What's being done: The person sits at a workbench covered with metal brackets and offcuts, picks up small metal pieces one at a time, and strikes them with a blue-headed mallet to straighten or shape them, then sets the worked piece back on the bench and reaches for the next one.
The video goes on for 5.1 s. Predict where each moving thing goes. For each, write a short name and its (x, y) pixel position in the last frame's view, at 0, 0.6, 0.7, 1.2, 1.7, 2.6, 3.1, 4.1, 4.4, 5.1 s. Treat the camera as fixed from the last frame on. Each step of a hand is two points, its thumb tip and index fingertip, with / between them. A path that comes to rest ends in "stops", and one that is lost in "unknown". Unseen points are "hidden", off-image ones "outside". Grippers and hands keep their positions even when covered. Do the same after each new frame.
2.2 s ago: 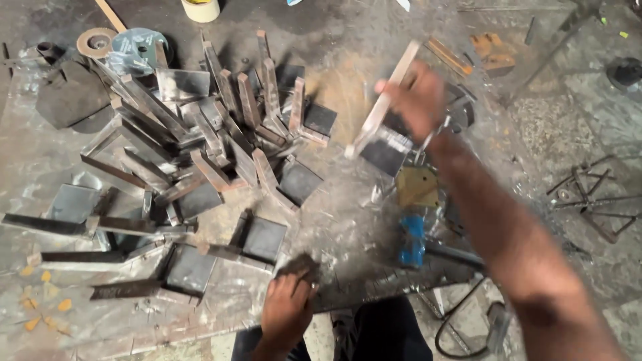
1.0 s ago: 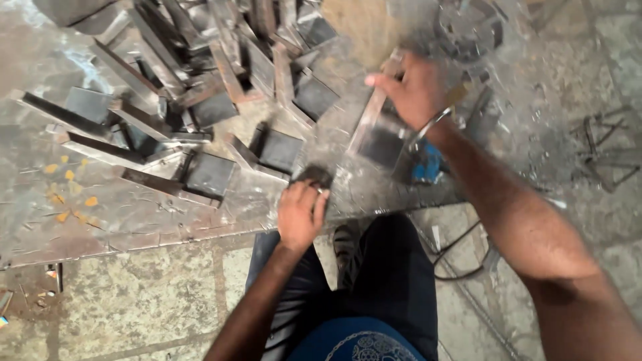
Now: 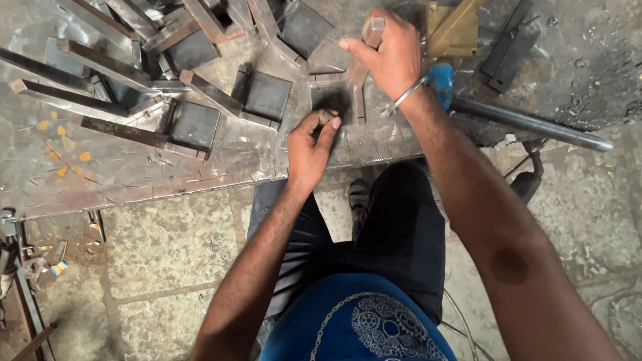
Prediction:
steel bracket with square plate and upright bar: (354, 78) (362, 46) stops
blue-headed mallet with steel handle: (440, 88) (440, 88) (440, 88) (440, 88) (440, 88) (437, 107) (438, 108) (438, 105) (430, 98) (461, 51)
small metal block: (325, 117) (339, 124) (344, 121) (338, 84) (359, 71) (358, 74) (359, 74) (368, 79) (371, 77) (364, 69)
left hand: (335, 120)/(332, 121) (348, 137)/(345, 124) (351, 131)/(347, 115) (345, 91)/(338, 79) (370, 78)/(365, 79) (373, 80)/(369, 78) (373, 80)/(368, 77) (379, 82)/(371, 80) (379, 83)/(372, 77) (382, 88)/(376, 83)
right hand: (341, 43)/(374, 35) (370, 115)/(378, 110) (367, 114)/(377, 108) (364, 91)/(373, 87) (435, 102)/(443, 88) (464, 123)/(486, 111) (465, 122)/(486, 112) (471, 127)/(490, 113) (455, 130)/(477, 127) (461, 103)/(466, 114)

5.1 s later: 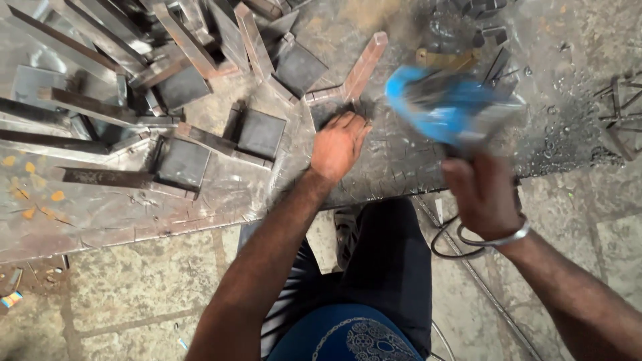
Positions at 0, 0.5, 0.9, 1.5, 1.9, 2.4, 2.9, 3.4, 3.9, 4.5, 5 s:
blue-headed mallet with steel handle: (446, 105) (432, 128) (432, 132) (435, 132) (435, 131) (435, 131) (425, 124) (450, 87) (454, 102) (429, 133) (429, 133)
small metal block: (351, 110) (346, 104) (351, 106) (353, 109) (355, 109) (356, 109) (363, 118) (363, 113) (358, 109) (290, 159) (291, 157)
left hand: (368, 128)/(363, 123) (357, 110)/(350, 114) (363, 112)/(356, 111) (363, 114)/(352, 111) (366, 114)/(356, 113) (366, 114)/(358, 112) (370, 122)/(366, 113) (370, 125)/(366, 116) (366, 118)/(361, 116) (299, 161)/(296, 160) (299, 161)/(294, 162)
right hand: (448, 160)/(452, 166) (440, 168)/(446, 187) (434, 168)/(439, 181) (434, 168)/(438, 180) (434, 166)/(438, 179) (435, 167)/(438, 179) (432, 168)/(436, 185) (455, 145)/(455, 160) (460, 149)/(469, 156) (367, 113)/(388, 84) (340, 82)/(343, 68)

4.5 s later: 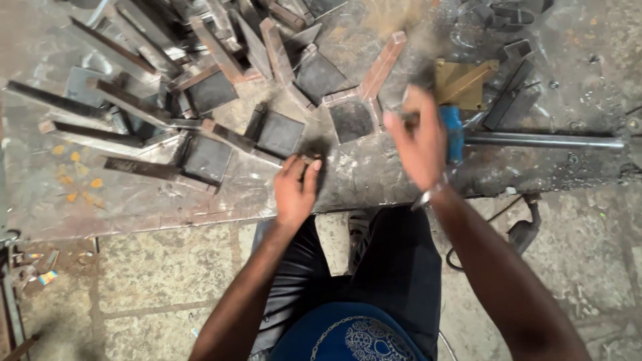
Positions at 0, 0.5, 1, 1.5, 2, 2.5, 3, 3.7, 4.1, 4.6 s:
small metal block: (310, 159) (311, 157) (314, 153) (350, 128) (352, 126) (352, 128) (352, 127) (353, 127) (354, 128) (359, 130)
left hand: (318, 162)/(316, 160) (318, 161)/(314, 163) (326, 154)/(322, 154) (365, 129)/(355, 134) (365, 130)/(354, 132) (364, 130)/(354, 133) (363, 130)/(354, 135) (363, 131)/(355, 132) (364, 131)/(356, 130) (367, 137)/(361, 127)
right hand: (387, 118)/(409, 91) (361, 87)/(365, 74) (361, 105)/(380, 69) (490, 144)/(510, 132) (487, 145)/(509, 135) (492, 148)/(510, 135) (492, 153)/(508, 138) (491, 150)/(508, 136) (487, 150)/(509, 134) (476, 159)/(494, 141)

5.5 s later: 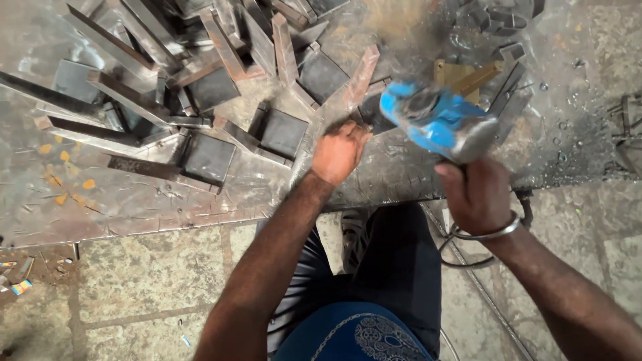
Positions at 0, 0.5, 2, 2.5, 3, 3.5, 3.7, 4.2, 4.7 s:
blue-headed mallet with steel handle: (437, 120) (426, 136) (406, 119) (399, 98) (430, 157) (435, 148) stops
small metal block: (361, 128) (356, 127) (358, 124) (357, 121) (307, 151) (307, 162) (309, 161) (307, 168) (309, 167)
left hand: (370, 138)/(363, 133) (364, 129)/(359, 124) (363, 129)/(358, 120) (363, 129)/(357, 123) (316, 152)/(309, 157) (315, 166)/(307, 167) (315, 165)/(306, 167) (316, 171)/(308, 173) (316, 173)/(313, 170)
right hand: (440, 165)/(446, 155) (440, 178)/(439, 194) (422, 166)/(425, 182) (416, 151)/(434, 156) (461, 175)/(475, 161) (356, 152)/(357, 126) (353, 154)/(354, 127) (361, 179)/(366, 168) (366, 172)/(373, 159)

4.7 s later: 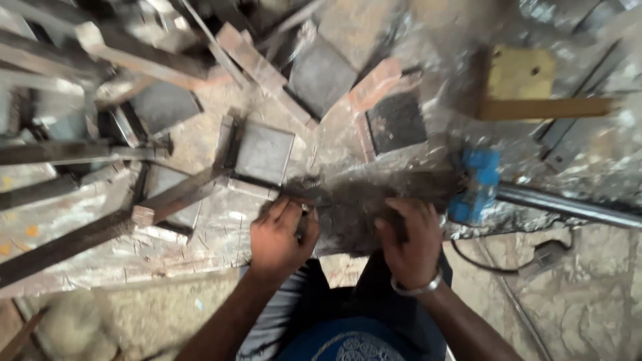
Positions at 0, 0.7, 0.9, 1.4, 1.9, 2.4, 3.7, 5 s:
steel bracket with square plate and upright bar: (376, 105) outside outside hidden hidden hidden hidden hidden
steel bracket with square plate and upright bar: (293, 80) (293, 80) (293, 80) (283, 87) (354, 142) (372, 159) (365, 153) (371, 153)
blue-headed mallet with steel handle: (475, 187) (475, 187) (475, 187) (475, 187) (475, 187) (475, 187) (475, 187) (471, 174)
small metal block: (304, 209) (308, 203) (306, 200) (306, 202) (301, 195) (335, 200) (332, 158) (357, 171)
left hand: (313, 216)/(308, 213) (315, 214)/(307, 205) (315, 207)/(309, 201) (315, 214)/(308, 201) (307, 208)/(301, 195) (348, 205)/(341, 202) (343, 157)/(352, 157) (370, 179)/(358, 182)
right hand: (377, 219)/(388, 205) outside outside (234, 91)/(219, 36) (353, 107)/(374, 93) (348, 164)/(354, 150) (352, 144)/(363, 133) (517, 204)/(525, 193)

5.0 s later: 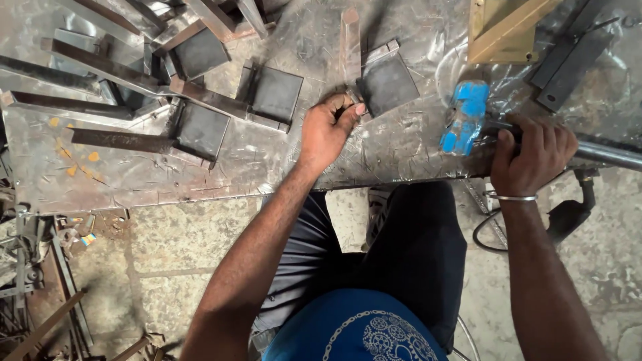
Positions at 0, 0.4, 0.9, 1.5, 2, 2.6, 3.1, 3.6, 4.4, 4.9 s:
blue-headed mallet with steel handle: (464, 117) (464, 121) (464, 121) (464, 121) (458, 114) (395, 95) (416, 103) (420, 128) (405, 96) (409, 89)
small metal block: (352, 101) (353, 102) (353, 102) (355, 105) (358, 106) (367, 110) (366, 106) (357, 109) (343, 102) hidden
left hand: (363, 108)/(354, 114) (364, 110)/(355, 113) (362, 109)/(353, 113) (363, 112)/(359, 108) (365, 120)/(365, 108) (371, 119)/(370, 110) (363, 122)/(370, 110) (364, 119)/(358, 113) (353, 112)/(342, 110) (347, 133)/(333, 126)
right hand: (505, 132)/(515, 126) (505, 131)/(511, 125) (505, 135)/(512, 128) (503, 136)/(515, 126) (491, 147)/(517, 136) (420, 152)/(438, 162) (436, 156)/(449, 161) (428, 172)/(435, 180) (442, 152)/(453, 132) unknown

